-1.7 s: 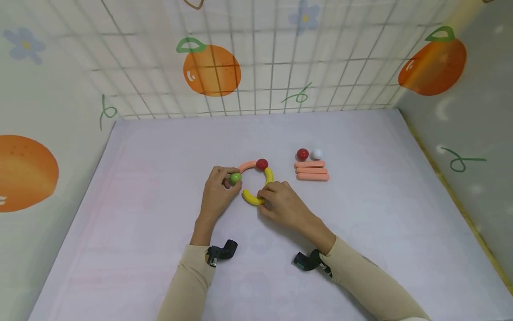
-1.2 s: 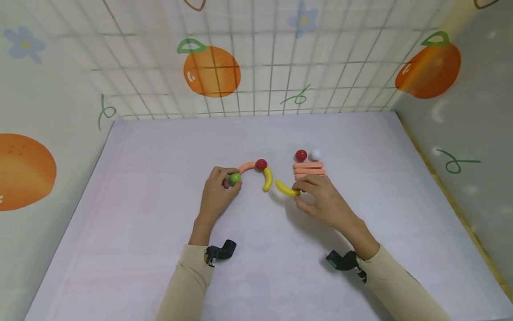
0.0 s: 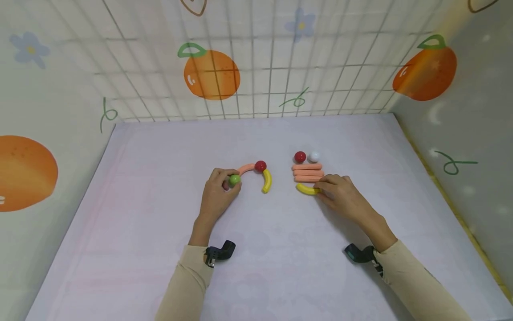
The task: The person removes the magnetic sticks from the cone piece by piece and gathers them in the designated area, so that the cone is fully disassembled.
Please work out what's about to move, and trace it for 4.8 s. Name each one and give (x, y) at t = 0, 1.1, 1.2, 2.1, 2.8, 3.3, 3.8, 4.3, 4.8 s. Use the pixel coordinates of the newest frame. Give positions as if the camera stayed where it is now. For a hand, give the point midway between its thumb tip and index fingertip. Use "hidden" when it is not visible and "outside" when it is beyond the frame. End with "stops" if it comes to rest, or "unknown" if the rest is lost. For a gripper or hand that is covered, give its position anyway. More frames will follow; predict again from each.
green magnetic ball: (235, 179) (255, 193) (256, 192) (262, 193) (263, 192) (287, 190) (325, 157) stops
pink curved magnetic stick: (246, 168) (249, 177) (249, 178) (248, 188) stops
red magnetic ball: (261, 166) (256, 165) (253, 165) (244, 171) stops
yellow curved magnetic stick: (268, 180) (272, 168) (270, 167) (259, 164) stops
left hand: (238, 180) (249, 187) (249, 187) (252, 192) (251, 192) (251, 192) (251, 192) (251, 191) (248, 184)
right hand: (315, 193) (291, 209) (290, 210) (267, 193) (263, 194) (287, 192) (323, 158) (324, 156) (322, 160)

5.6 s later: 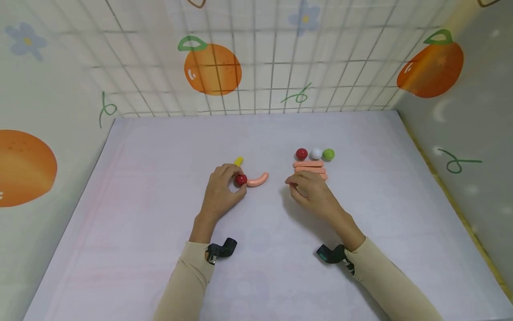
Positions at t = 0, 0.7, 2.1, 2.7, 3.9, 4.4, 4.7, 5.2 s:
pink curved magnetic stick: (259, 181) (257, 182) (301, 195) (305, 194) hidden (314, 197) stops
red magnetic ball: (241, 179) (243, 179) (244, 177) (245, 177) (256, 182) (258, 181) (258, 181) (267, 184)
yellow curved magnetic stick: (238, 163) (239, 164) (238, 162) (239, 162) (243, 181) stops
right hand: (287, 186) (260, 182) (306, 199) (309, 197) (283, 195) (262, 180) (258, 181) (267, 184)

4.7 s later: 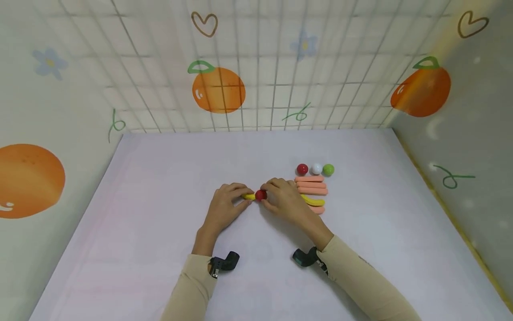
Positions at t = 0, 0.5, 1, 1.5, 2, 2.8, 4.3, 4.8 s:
red magnetic ball: (261, 195) (270, 198) (314, 180) (339, 168) stops
yellow curved magnetic stick: (248, 196) (247, 196) (248, 195) (248, 195) (248, 195) (246, 194) (270, 191) (298, 202)
right hand: (261, 195) (269, 198) (311, 183) (337, 168) (340, 169) (324, 171) (276, 195) (305, 208)

